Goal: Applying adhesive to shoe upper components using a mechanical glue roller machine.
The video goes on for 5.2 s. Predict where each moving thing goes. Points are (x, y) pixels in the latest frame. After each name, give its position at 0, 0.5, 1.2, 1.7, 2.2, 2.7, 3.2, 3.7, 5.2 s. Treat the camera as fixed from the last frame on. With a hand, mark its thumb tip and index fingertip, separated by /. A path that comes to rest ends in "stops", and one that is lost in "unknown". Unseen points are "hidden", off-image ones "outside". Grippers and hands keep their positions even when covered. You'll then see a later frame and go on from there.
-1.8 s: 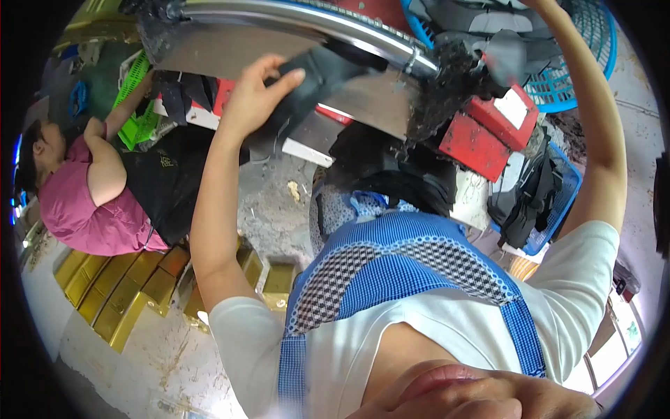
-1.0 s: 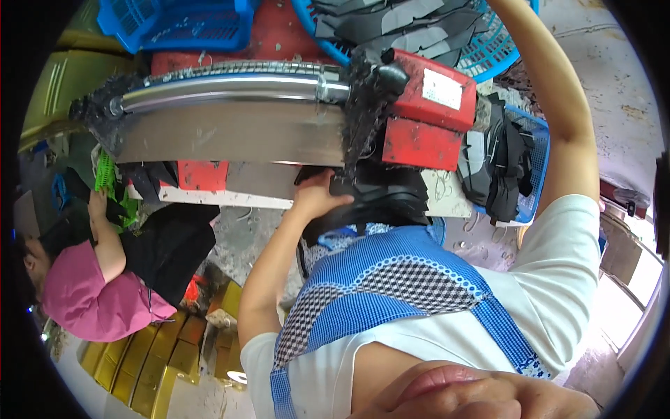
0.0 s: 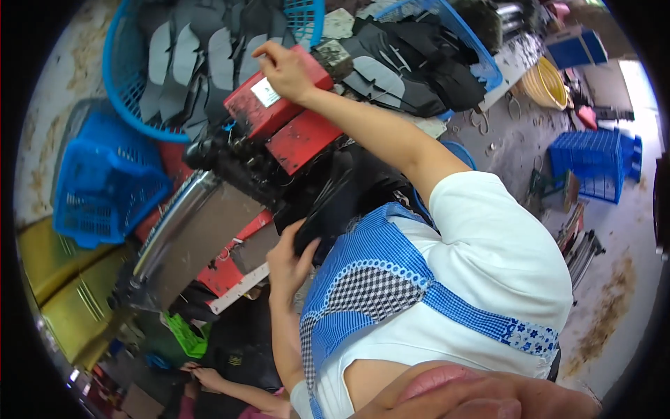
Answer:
stack of black shoe upper pieces: (327, 207) (296, 234) (205, 296) (232, 281) (221, 273) (232, 293) (225, 283) (223, 304) (226, 289)
black shoe upper piece: hidden hidden (200, 256) (145, 214) hidden hidden hidden hidden hidden
black shoe upper piece: hidden hidden hidden hidden (210, 248) (153, 213) hidden hidden hidden
black shoe upper piece: hidden hidden hidden hidden hidden hidden (210, 257) (169, 211) hidden
left hand: (317, 242)/(304, 224) (288, 290)/(260, 279) (217, 286)/(216, 272) (248, 311)/(241, 299) (221, 283)/(225, 275) (251, 326)/(239, 313) (225, 296)/(226, 285) (243, 324)/(235, 314) (233, 297)/(228, 289)
right hand: (263, 59)/(258, 55) (255, 60)/(253, 51) (162, 201)/(176, 189) (129, 166)/(122, 171) (160, 121)/(151, 123) (139, 184)/(131, 188) (162, 41)/(148, 48) (153, 180)/(145, 183) (185, 36)/(171, 41)

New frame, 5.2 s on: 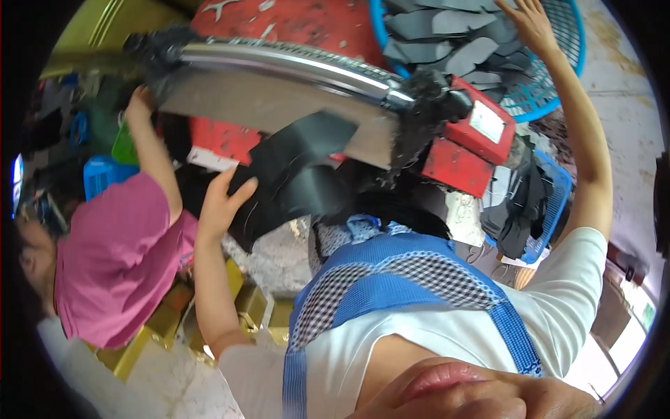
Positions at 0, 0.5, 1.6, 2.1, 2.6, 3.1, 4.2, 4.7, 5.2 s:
stack of black shoe upper pieces: (293, 189) (279, 195) (293, 198) hidden hidden hidden hidden hidden hidden
stack of black shoe upper pieces: hidden hidden (381, 210) (381, 210) (381, 210) (399, 213) (350, 248) (368, 236) (321, 203)
black shoe upper piece: (298, 145) (295, 88) hidden hidden hidden hidden hidden hidden hidden
black shoe upper piece: hidden hidden hidden (284, 168) (278, 101) hidden hidden hidden hidden
left hand: (256, 185)/(253, 170) (227, 234)/(214, 207) (250, 213)/(243, 193) (259, 178)/(249, 169) (305, 191)/(293, 174) (365, 225)/(391, 204) (355, 251)/(357, 201) (367, 239)/(357, 226) (285, 222)/(286, 205)
right hand: (501, 19)/(495, 7) (324, 46)/(317, 40) (332, 11)/(323, 3) outside (329, 31)/(325, 22) outside (397, 252)/(371, 212) (404, 226)/(398, 213) (431, 90)/(407, 71)

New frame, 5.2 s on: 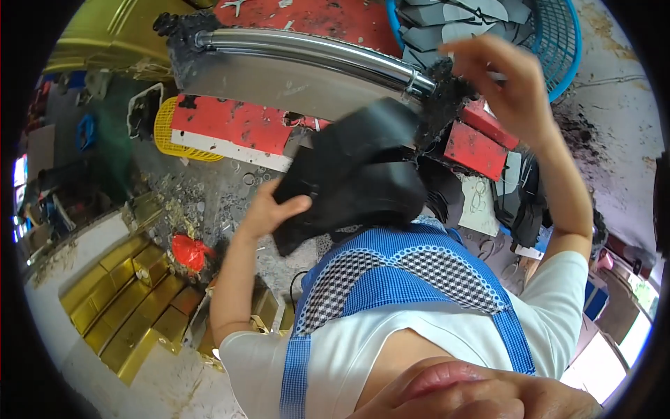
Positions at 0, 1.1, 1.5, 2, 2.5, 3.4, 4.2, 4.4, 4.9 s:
stack of black shoe upper pieces: (351, 180) (331, 159) (322, 137) (378, 183) (330, 157) (332, 166) (312, 177) (322, 182) (322, 165)
black shoe upper piece: hidden hidden (309, 83) (338, 12) hidden hidden hidden hidden hidden
black shoe upper piece: hidden hidden hidden hidden hidden (326, 111) outside hidden hidden
black shoe upper piece: hidden hidden hidden hidden hidden hidden hidden (313, 112) (323, 31)
left hand: (311, 203)/(311, 187) (272, 181)/(280, 164) (268, 143)/(278, 127) (318, 222)/(318, 206) (283, 156)/(288, 145) (286, 150)/(287, 146) (254, 187)/(259, 177) (268, 168)/(272, 161) (247, 198)/(242, 181)
right hand: (460, 66)/(441, 48) outside (336, 26)/(343, 29) outside (367, 22)/(365, 19) (495, 32)/(490, 17) outside outside (355, 9)/(348, 0)

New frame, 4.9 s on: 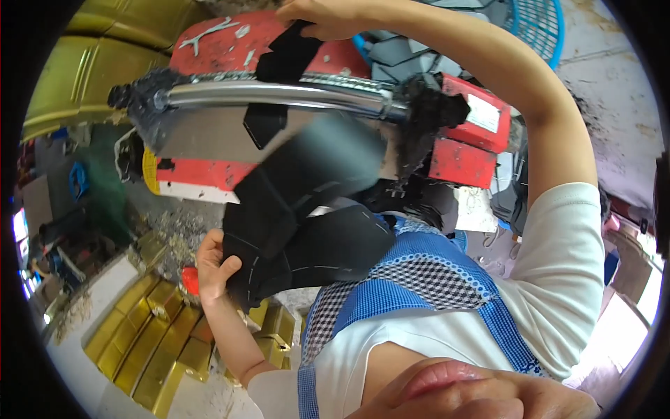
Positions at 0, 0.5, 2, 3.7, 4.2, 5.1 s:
stack of black shoe upper pieces: (304, 220) (310, 217) (292, 202) hidden hidden hidden
stack of black shoe upper pieces: (419, 199) (419, 199) (419, 199) (419, 199) (419, 199) (431, 206)
black shoe upper piece: hidden hidden hidden (305, 138) (321, 28) hidden
left hand: (241, 259)/(233, 239) (262, 211)/(265, 197) (256, 227)/(251, 204) (274, 169)/(269, 163) (266, 211)/(265, 208) (372, 194)/(366, 168)
right hand: (310, 35)/(300, 27) outside (331, 29)/(319, 19) (348, 62)/(341, 55) outside (462, 200)/(463, 191)

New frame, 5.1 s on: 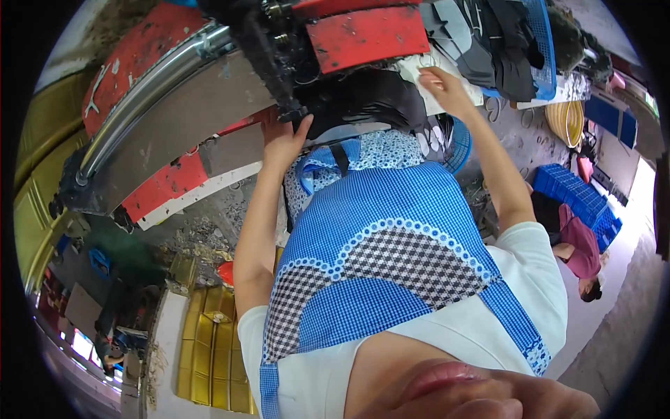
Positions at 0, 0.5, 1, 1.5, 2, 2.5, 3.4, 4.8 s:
stack of black shoe upper pieces: (361, 105) (347, 110) (338, 117) (332, 190) (272, 199) (232, 218) (251, 182) (159, 224)
black shoe upper piece: hidden hidden hidden hidden hidden (205, 155) (105, 87) hidden
left hand: (311, 121)/(291, 99) (311, 129)/(296, 90) (318, 142)/(308, 98) (295, 234)/(278, 201) (262, 246)/(229, 234) (230, 235)/(219, 215) (266, 212)/(256, 196) (183, 220)/(181, 195)
right hand: (421, 81)/(419, 70) (383, 119)/(385, 97) (380, 118)/(368, 96) (320, 163)/(309, 151) (223, 181)/(220, 168) unknown

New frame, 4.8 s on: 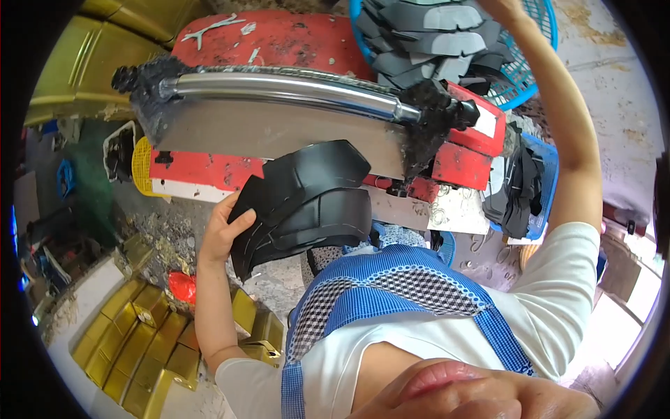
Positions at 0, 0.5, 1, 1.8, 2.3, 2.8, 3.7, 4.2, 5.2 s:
stack of black shoe upper pieces: (301, 207) (286, 221) (295, 217) (291, 228) (301, 214) (303, 208) (299, 196) (320, 194) hidden
black shoe upper piece: (304, 170) (289, 108) hidden hidden hidden hidden hidden hidden hidden
black shoe upper piece: hidden hidden (287, 156) (327, 19) hidden hidden hidden hidden hidden
black shoe upper piece: hidden hidden hidden (287, 169) (289, 115) (314, 9) hidden hidden hidden
left hand: (257, 214)/(260, 190) (248, 232)/(250, 206) (254, 202)/(258, 188) (250, 228)/(248, 212) (249, 226)/(253, 187) (261, 209)/(268, 205) (273, 208)/(266, 194) (280, 178)/(276, 166) (291, 167)/(280, 154)
right hand: outside (319, 67)/(319, 66) outside outside (311, 64)/(309, 59) outside (364, 23)/(351, 14) (381, 32)/(376, 28) (432, 1)/outside

